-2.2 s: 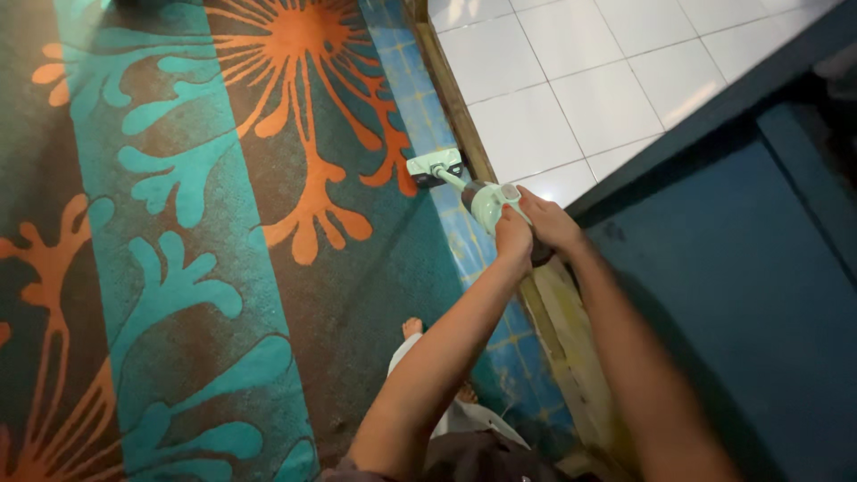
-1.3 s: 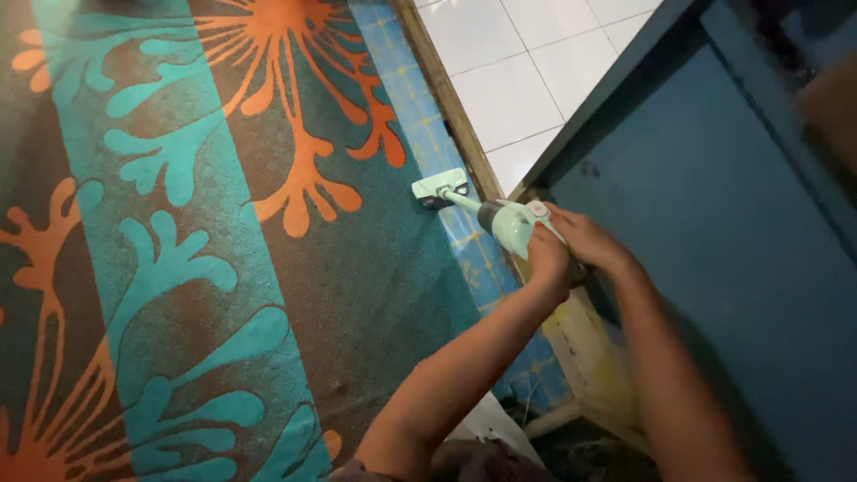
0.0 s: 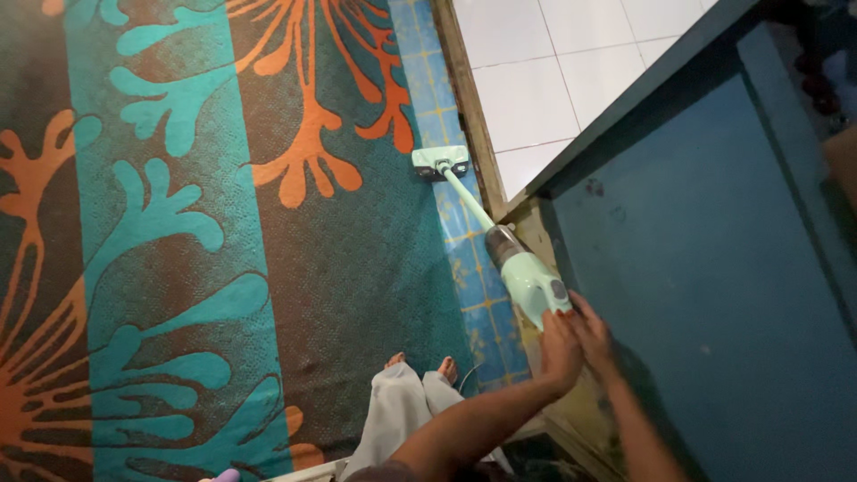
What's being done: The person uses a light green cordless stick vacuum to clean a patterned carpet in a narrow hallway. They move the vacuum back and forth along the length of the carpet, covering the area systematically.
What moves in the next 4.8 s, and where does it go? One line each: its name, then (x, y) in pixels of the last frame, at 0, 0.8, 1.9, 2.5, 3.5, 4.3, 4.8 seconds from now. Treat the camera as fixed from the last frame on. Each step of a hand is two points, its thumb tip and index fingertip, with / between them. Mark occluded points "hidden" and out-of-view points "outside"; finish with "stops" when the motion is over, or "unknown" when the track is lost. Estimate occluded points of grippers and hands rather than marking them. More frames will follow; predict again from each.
light green stick vacuum: (503, 245) (454, 126) outside outside outside (205, 102) (185, 106)
left hand: (559, 310)/(562, 318) (483, 179)/(492, 185) outside outside outside (261, 126)/(270, 126) (237, 126)/(252, 126)
right hand: (570, 312)/(569, 294) (491, 173)/(485, 185) outside outside outside (245, 110)/(253, 120) (225, 117)/(238, 128)

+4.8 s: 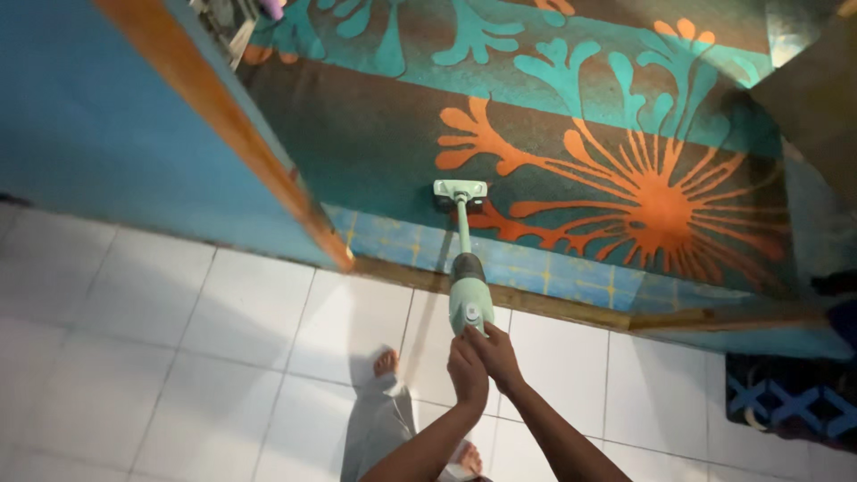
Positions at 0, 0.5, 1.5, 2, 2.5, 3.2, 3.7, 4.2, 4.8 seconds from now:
light green stick vacuum: (467, 266) (473, 251) (447, 167) (418, 82) (405, 33) (394, 32) (411, 73) (433, 153) (449, 169)
left hand: (465, 335)/(472, 335) (480, 324)/(485, 320) (469, 229)/(472, 230) (439, 141)/(442, 147) (426, 81)/(433, 88) (415, 72)/(421, 80) (440, 115)/(447, 122) (462, 201)/(468, 205) (469, 210)/(477, 219)
right hand: (469, 327)/(464, 330) (486, 314)/(480, 314) (474, 216)/(466, 219) (445, 121)/(439, 133) (431, 69)/(427, 82) (418, 64)/(421, 76) (442, 98)/(440, 115) (463, 186)/(460, 201) (473, 197)/(469, 216)

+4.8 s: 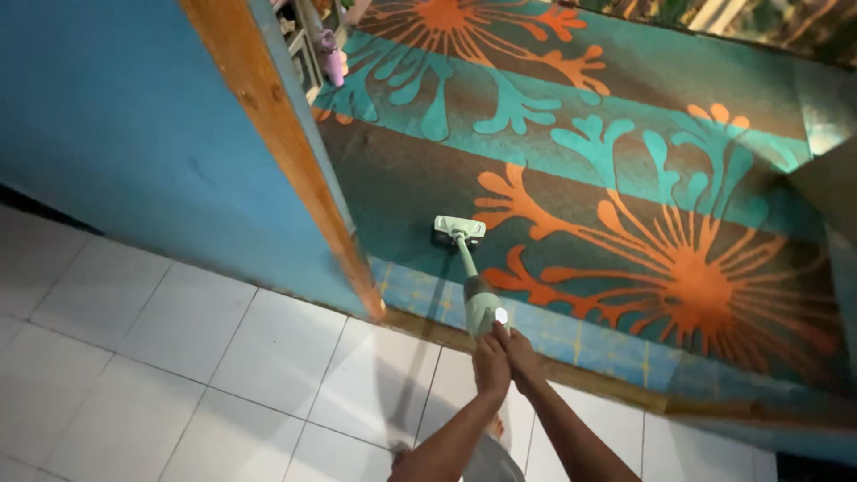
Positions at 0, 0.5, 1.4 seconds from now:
light green stick vacuum: (478, 287) (421, 249) (399, 158)
left hand: (492, 334)/(498, 340) (420, 293)/(427, 296) (396, 200)/(401, 203)
right hand: (498, 323)/(491, 339) (425, 286)/(419, 292) (402, 187)/(400, 195)

